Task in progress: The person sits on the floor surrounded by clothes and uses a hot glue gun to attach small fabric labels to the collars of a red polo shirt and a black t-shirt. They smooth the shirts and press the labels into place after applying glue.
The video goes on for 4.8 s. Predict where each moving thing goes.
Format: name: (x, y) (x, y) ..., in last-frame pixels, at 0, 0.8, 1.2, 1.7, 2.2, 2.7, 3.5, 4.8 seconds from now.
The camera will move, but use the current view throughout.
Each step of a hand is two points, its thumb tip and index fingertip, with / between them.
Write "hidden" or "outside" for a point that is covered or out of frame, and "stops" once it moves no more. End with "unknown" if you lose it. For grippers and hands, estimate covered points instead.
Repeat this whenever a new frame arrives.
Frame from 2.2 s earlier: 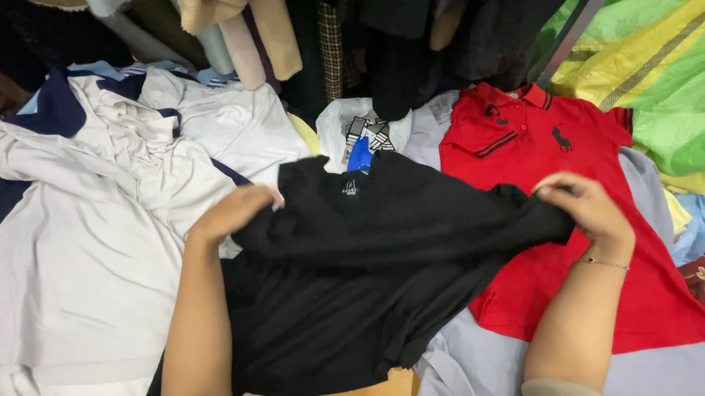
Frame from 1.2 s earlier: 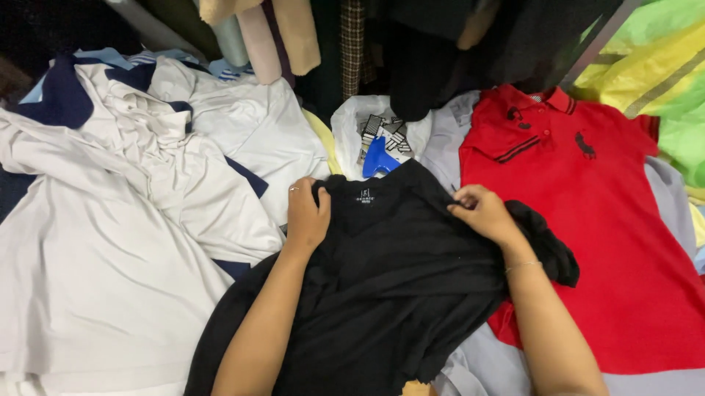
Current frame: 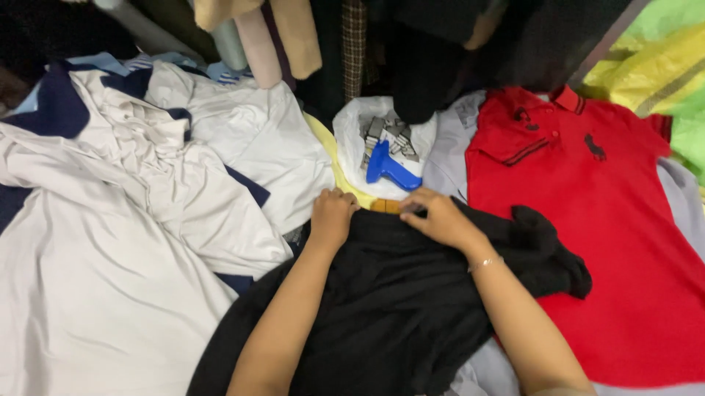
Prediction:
black t-shirt: (380, 303) (389, 302) (388, 301) (393, 302) (399, 282) stops
blue tagging gun: (387, 167) (387, 167) (387, 167) (387, 167) (385, 163) (431, 130) (436, 137) (422, 150)
black-and-white striped tag: hidden hidden hidden hidden hidden hidden (402, 168) (382, 152)
left hand: (357, 208)/(351, 203) (392, 224)/(385, 210) (390, 209)/(390, 203) (388, 207)/(382, 199) (364, 151)/(368, 144) (384, 155)/(385, 154) (395, 171)/(402, 163) (379, 145)/(372, 130)
right hand: (403, 219)/(400, 209) (402, 215)/(399, 204) (406, 211)/(399, 203) (405, 197)/(403, 193) (391, 182)/(396, 155) (432, 132)/(431, 128) (432, 143)/(420, 139) (405, 146)/(407, 149)

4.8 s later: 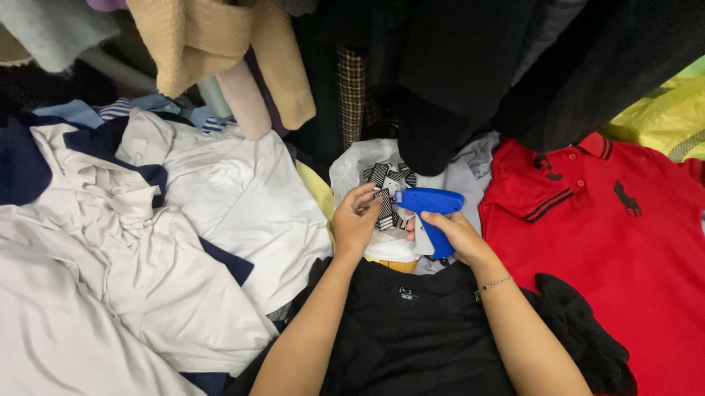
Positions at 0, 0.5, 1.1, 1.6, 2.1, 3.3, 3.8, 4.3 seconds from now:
black t-shirt: (408, 350) (408, 350) (408, 350) (408, 350) (408, 350) (408, 350) (403, 364) (402, 358)
blue tagging gun: (431, 215) (431, 215) (431, 219) (431, 228) (433, 231) (440, 229) (460, 220) (499, 246)
black-and-white striped tag: (384, 210) (389, 212) (392, 219) (394, 224) (405, 231) (415, 228) hidden hidden
left hand: (381, 203)/(373, 184) (385, 202)/(387, 187) (392, 202)/(394, 194) (394, 209)/(396, 198) (395, 216)/(401, 202) (393, 246)/(395, 246) (415, 278)/(411, 270) (411, 250)/(412, 244)
right hand: (411, 211)/(414, 208) (407, 215)/(416, 203) (419, 218)/(423, 210) (408, 226)/(409, 219) (415, 227)/(414, 218) (430, 220)/(418, 217) (457, 206)/(430, 198) (499, 232)/(457, 208)

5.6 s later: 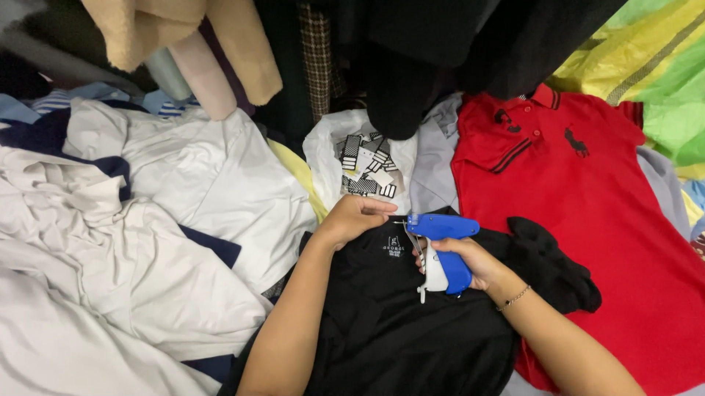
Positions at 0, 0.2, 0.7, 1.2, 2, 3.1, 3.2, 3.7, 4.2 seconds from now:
black-and-white striped tag: (415, 244) (414, 242) (414, 242) (404, 248) (407, 248) (406, 250) (405, 251) (402, 249) (392, 240)
left hand: (386, 218)/(394, 203) (386, 218)/(393, 201) (391, 225)/(397, 205) (401, 222)/(402, 215) (405, 223)/(409, 217) (405, 225)/(408, 219) (405, 226)/(406, 219) (400, 224)/(400, 216) (390, 216)/(389, 208)
right hand: (427, 240)/(417, 245) (427, 241)/(417, 243) (424, 244)/(415, 242) (422, 242)/(415, 241) (425, 240)/(416, 254) (424, 243)/(428, 262) stops

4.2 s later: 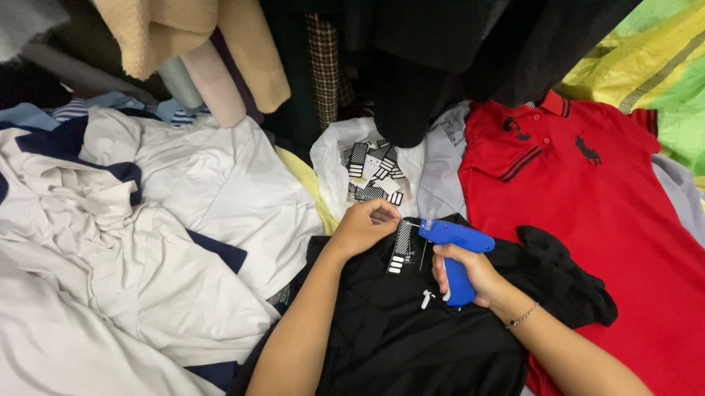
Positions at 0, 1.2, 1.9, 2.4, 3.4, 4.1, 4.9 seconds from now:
black-and-white striped tag: (400, 247) (393, 256) (393, 263) stops
left hand: (398, 224)/(398, 216) (409, 218)/(414, 215) (412, 220)/(416, 219) (415, 221)/(410, 216) (425, 228)/(409, 232) (405, 207)/(400, 218) (416, 220)/(402, 223)
right hand: (434, 249)/(437, 268) (430, 249)/(431, 268) (430, 252)/(425, 266) (430, 249)/(423, 262) (424, 246)/(419, 258) (411, 256)/(414, 267) (422, 247)/(418, 260)

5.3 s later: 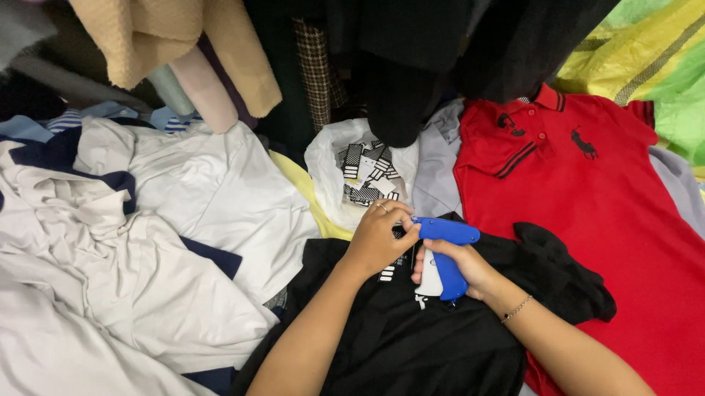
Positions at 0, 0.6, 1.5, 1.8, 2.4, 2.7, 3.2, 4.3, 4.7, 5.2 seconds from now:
black t-shirt: (405, 332) (405, 332) (403, 326) (406, 328) (410, 337) (413, 334) (416, 335) (428, 344) (505, 303) (556, 275)
blue tagging gun: (444, 247) (446, 244) (362, 175) (366, 184) stops
black-and-white striped tag: (388, 270) (388, 270) (388, 270) (388, 270) (392, 266) (395, 260) (399, 261) (434, 258) (561, 217) (578, 172)
left hand: (418, 226)/(403, 231) (407, 213)/(399, 221) (396, 239)/(393, 239) (399, 235)/(395, 245) (404, 250)/(402, 234) (398, 249)/(384, 243) (401, 250)/(382, 246) (405, 258)/(396, 247) (504, 220)/(514, 189) (505, 181)/(489, 157)
right hand: (420, 243)/(415, 258) (428, 238)/(418, 254) (362, 195)/(373, 165) (373, 197)/(377, 173) (466, 232)/(474, 221) (468, 234)/(481, 236) (471, 233)/(479, 239) (511, 264)/(495, 243) (660, 200)/(646, 181) (620, 195)/(630, 187)

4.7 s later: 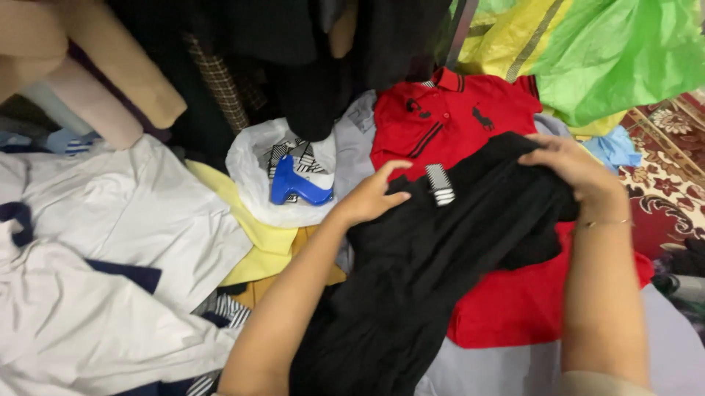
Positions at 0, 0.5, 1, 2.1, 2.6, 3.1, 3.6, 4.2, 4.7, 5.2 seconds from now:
black t-shirt: (413, 270) (466, 238) (465, 239) (449, 179) (440, 178) (451, 183) (458, 185) (454, 181) (452, 177) (448, 187)
black-and-white striped tag: (439, 185) (466, 147) (463, 149) (441, 78) (438, 76) (432, 83) stops
left hand: (406, 196)/(411, 167) (414, 162)/(400, 142) (405, 167)/(394, 159) (385, 113)/(377, 91) (387, 104)/(383, 107) (400, 105)/(386, 94) (403, 103)/(386, 94) (400, 105)/(384, 93) (399, 104)/(384, 93) (392, 111)/(401, 102)
right hand: (523, 159)/(514, 145) (510, 161)/(519, 152) (509, 142)/(512, 140) (466, 77)/(509, 40) (459, 87)/(506, 46) (488, 90)/(488, 82) (515, 124)/(518, 122) (524, 92)/(525, 79) (483, 87)/(481, 78) (477, 108)/(479, 101)

